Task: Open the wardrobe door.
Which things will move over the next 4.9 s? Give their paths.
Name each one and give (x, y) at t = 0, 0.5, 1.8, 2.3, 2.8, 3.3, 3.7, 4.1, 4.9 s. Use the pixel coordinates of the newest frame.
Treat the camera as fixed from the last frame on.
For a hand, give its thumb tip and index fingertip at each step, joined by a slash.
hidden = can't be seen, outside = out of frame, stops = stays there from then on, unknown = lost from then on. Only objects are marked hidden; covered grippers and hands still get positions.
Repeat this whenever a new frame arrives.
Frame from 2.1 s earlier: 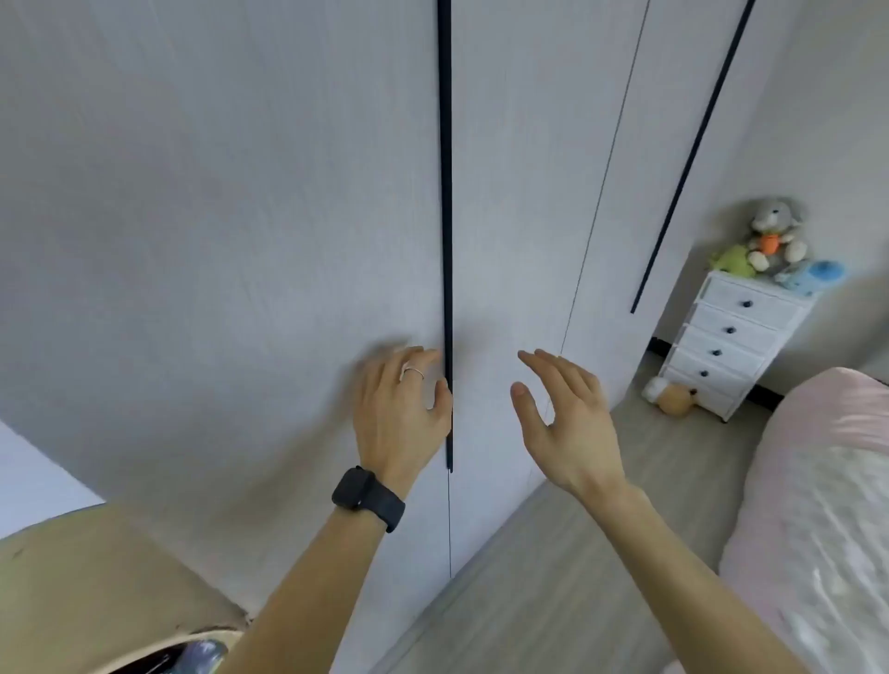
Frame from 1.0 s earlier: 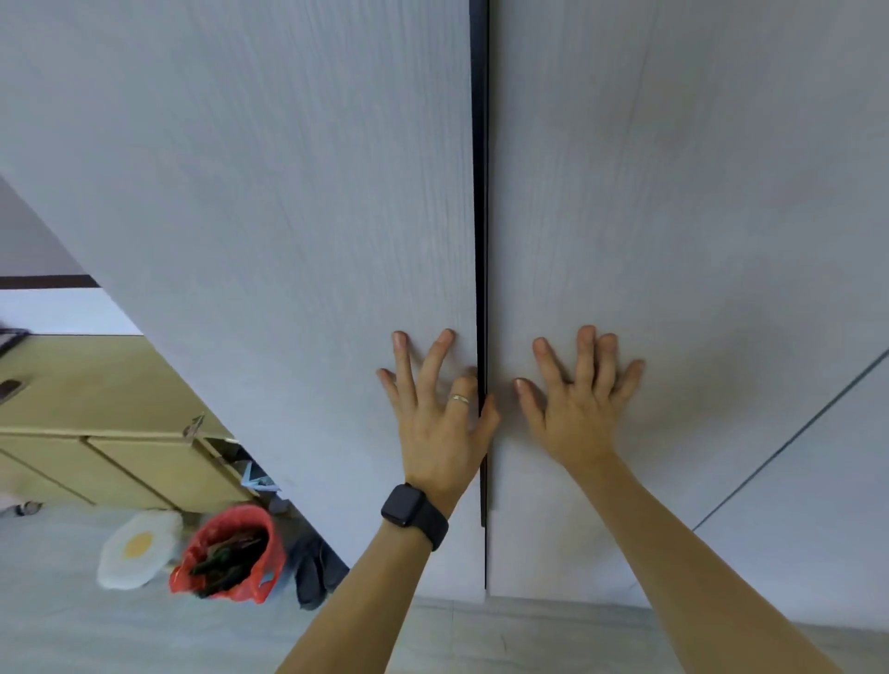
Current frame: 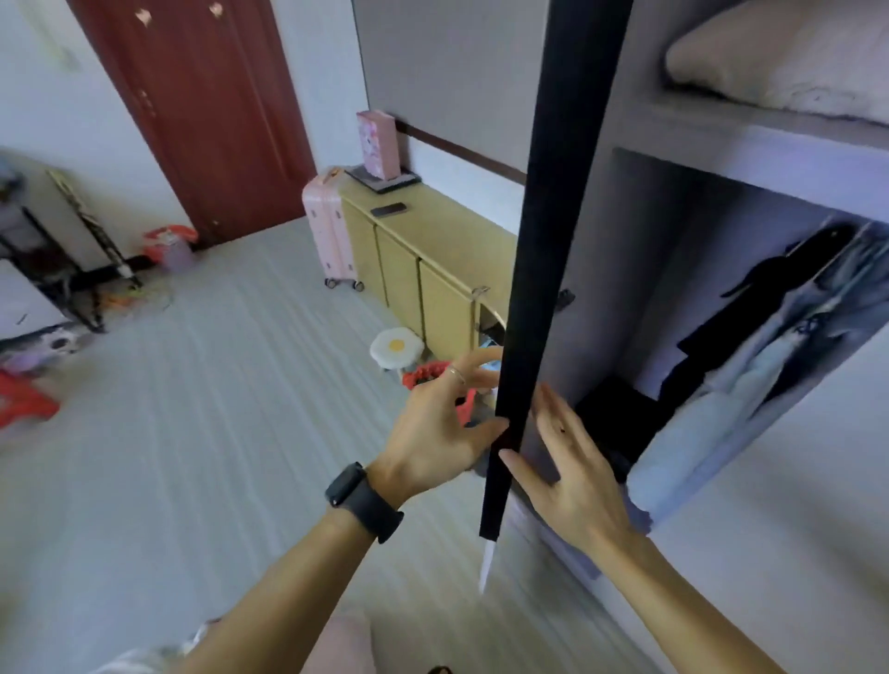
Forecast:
wardrobe door with long black handle: (535, 264) (480, 164) (524, 299) stops
plain wardrobe door: (792, 514) hidden outside outside outside hidden hidden hidden hidden
left hand: (501, 417)/(510, 351) (378, 296)/(372, 268) outside outside outside outside unknown
right hand: (509, 451)/(535, 387) (392, 378)/(401, 310) outside outside (838, 579)/outside outside unknown

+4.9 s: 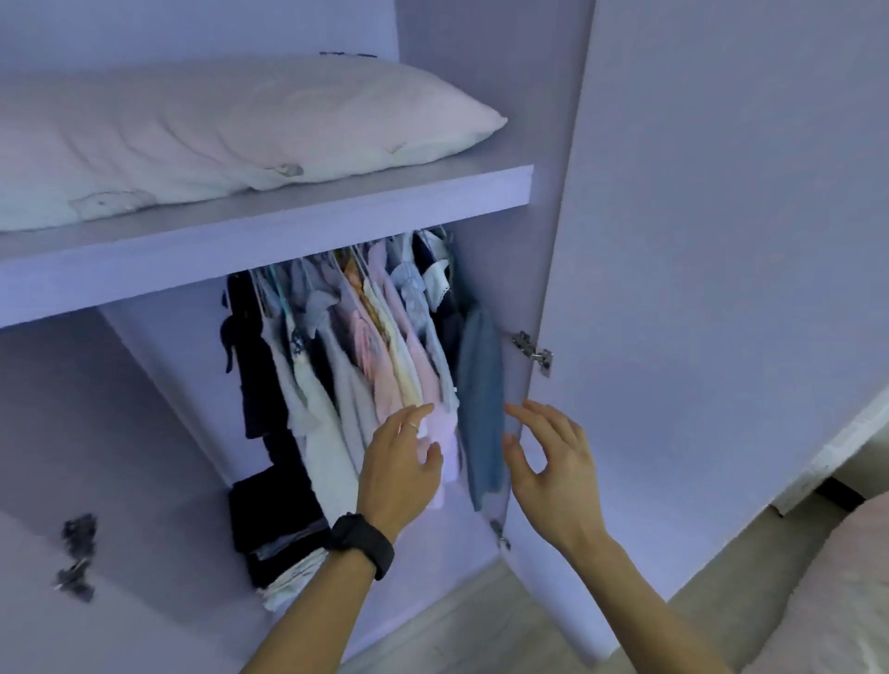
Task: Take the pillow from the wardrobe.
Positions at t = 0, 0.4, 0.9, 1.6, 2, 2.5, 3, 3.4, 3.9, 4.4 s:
pale pink pillow with bow: (236, 136) (236, 136) (236, 136) (223, 129) (234, 154) (281, 162) (366, 217) (372, 255) (210, 413) hidden
left hand: (432, 444)/(431, 406) (270, 216)/(259, 162) (163, 51)/(141, 31) (149, 36)/(137, 73) (133, 16)/(125, 71) (98, 146)/outside (172, 204)/(55, 315) (143, 255)/outside (144, 477)/outside unknown
right hand: (507, 438)/(503, 410) (390, 210)/(385, 179) (290, 62)/(293, 37) (227, 24)/(263, 52) (146, 50)/(165, 54) (140, 47)/(194, 23) (206, 48)/(268, 28) (278, 138)/(283, 20) (320, 377)/(311, 310) outside

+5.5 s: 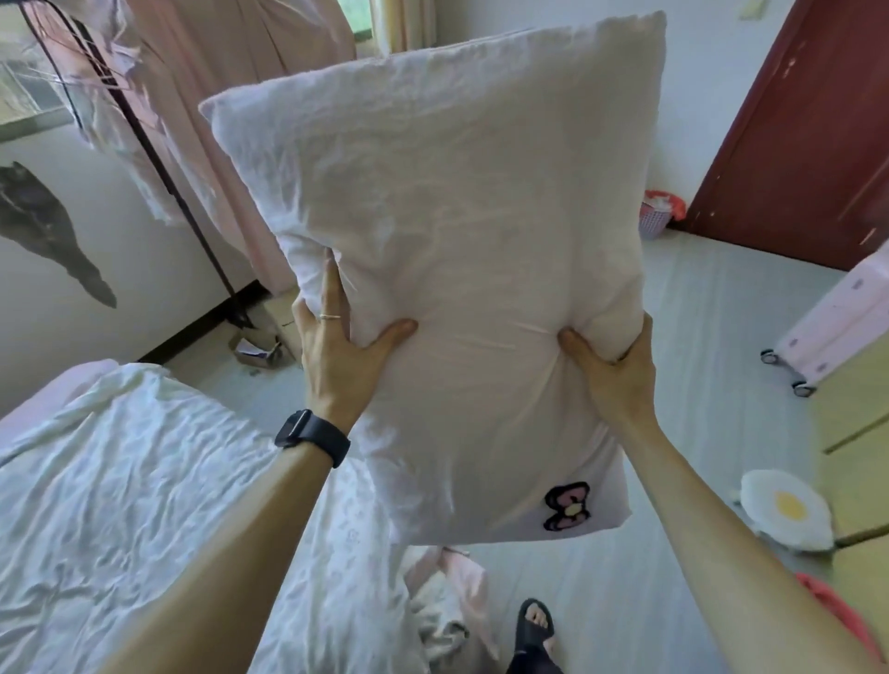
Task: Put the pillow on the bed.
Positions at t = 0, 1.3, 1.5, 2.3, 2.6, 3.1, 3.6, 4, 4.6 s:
pale pink pillow with bow: (472, 299) (248, 200) (186, 186) outside outside outside outside outside outside
left hand: (415, 318)/(328, 245) (212, 218)/(134, 199) (152, 202)/(70, 183) outside outside outside outside outside outside
right hand: (563, 328)/(613, 302) (284, 196)/(291, 177) (226, 181)/(233, 167) outside outside outside outside outside outside

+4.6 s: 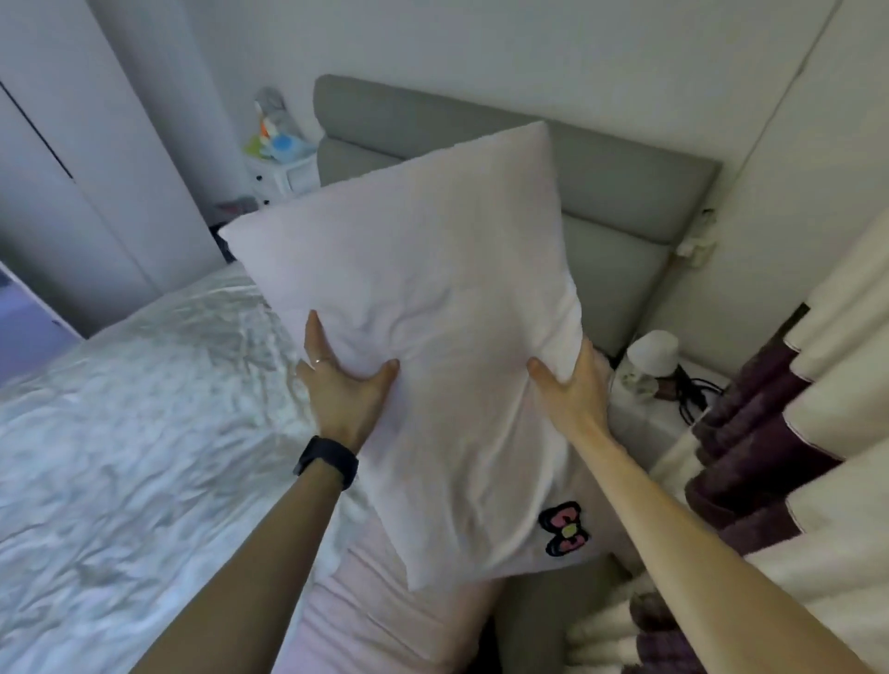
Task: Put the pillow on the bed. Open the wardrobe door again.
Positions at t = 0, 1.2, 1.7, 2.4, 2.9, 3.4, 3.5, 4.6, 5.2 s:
pale pink pillow with bow: (444, 354) (517, 288) (494, 311) (493, 324) (495, 322) (508, 288) (508, 288) hidden hidden
left hand: (394, 359)/(311, 315) (482, 281)/(441, 277) (446, 299)/(413, 302) (482, 333)/(463, 323) (519, 379)/(508, 357) (459, 318)/(439, 313) (426, 309)/(401, 302) unknown
right hand: (534, 358)/(560, 330) (539, 267)/(546, 256) (503, 280)/(507, 279) (541, 306)/(545, 304) (543, 342)/(544, 327) (478, 289)/(464, 286) (450, 280)/(434, 276) outside unknown

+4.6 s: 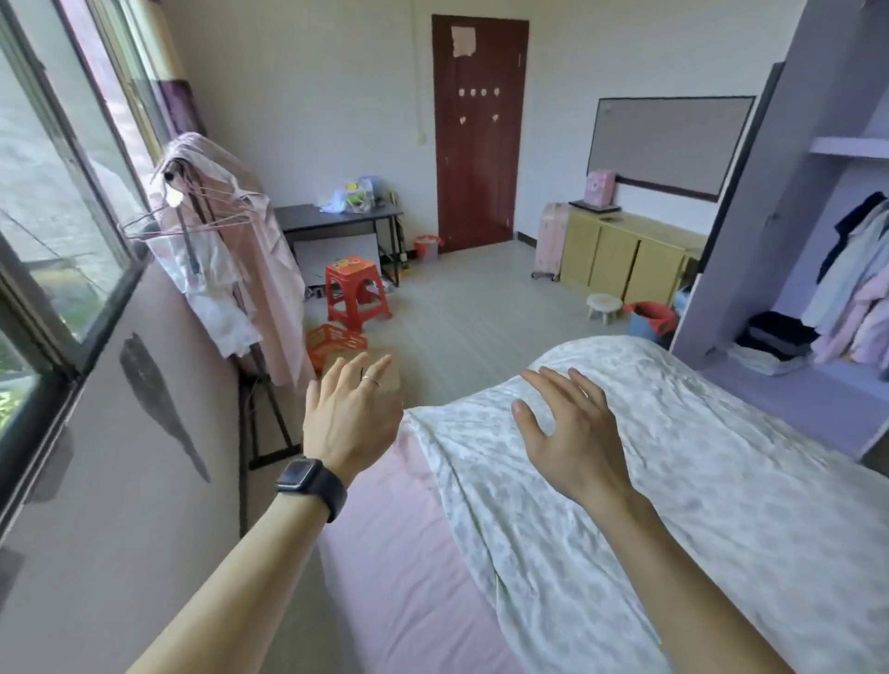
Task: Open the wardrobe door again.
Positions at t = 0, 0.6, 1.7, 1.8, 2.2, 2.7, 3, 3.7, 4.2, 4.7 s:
left hand: (396, 399)/(385, 353) (249, 338)/(247, 315) (296, 273)/(301, 263) (308, 264)/(315, 255) (377, 235)/(386, 226) (459, 197)/(465, 188) (501, 193)/(507, 186) (611, 189)/(623, 189) (683, 209)/(698, 206) (756, 227)/(773, 225)
right hand: (522, 404)/(524, 376) (328, 335)/(338, 324) (322, 273)/(334, 274) (329, 267)/(342, 269) (393, 238)/(406, 237) (482, 199)/(493, 197) (518, 188)/(528, 186) (624, 188)/(636, 191) (683, 205)/(696, 211) (745, 217)/(757, 225)

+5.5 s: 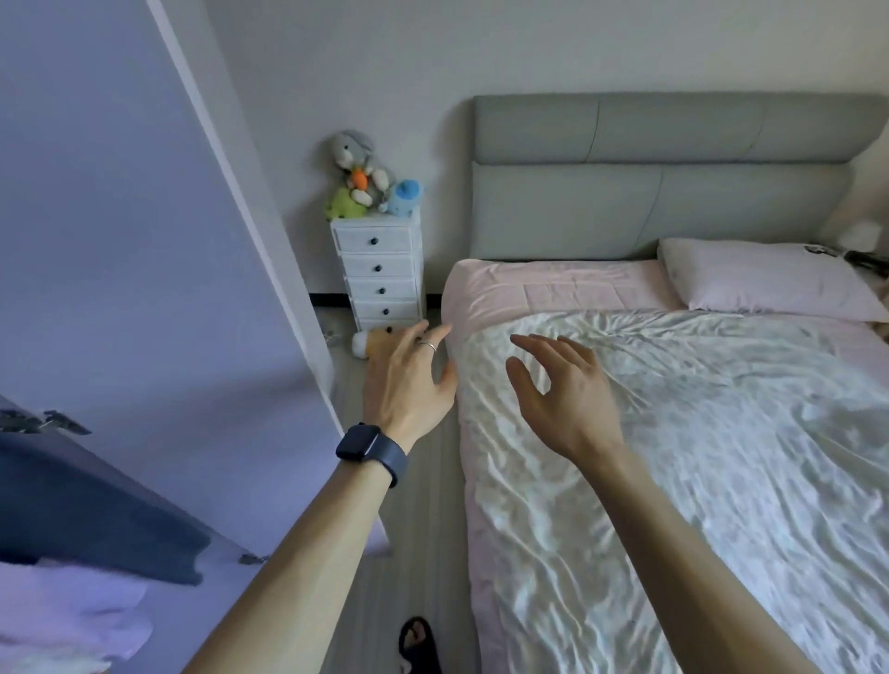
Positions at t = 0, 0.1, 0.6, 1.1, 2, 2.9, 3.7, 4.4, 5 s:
wardrobe door with long black handle: hidden hidden (173, 304) (173, 304) (173, 304) outside (99, 145) (67, 109) (157, 142)
left hand: (448, 360)/(442, 328) (444, 328)/(437, 302) (432, 256)/(428, 241) (350, 200)/(340, 188) (162, 164)/(146, 166) (178, 164)/(180, 169) (268, 174)/(254, 190) (293, 207)/(292, 233) (289, 231)/(269, 220)
right hand: (516, 362)/(517, 341) (504, 324)/(506, 306) (471, 236)/(471, 231) (398, 191)/(396, 190) (179, 141)/(159, 125) (170, 159)/(148, 126) (271, 201)/(262, 189) (317, 243)/(261, 209) (260, 206)/(228, 194)

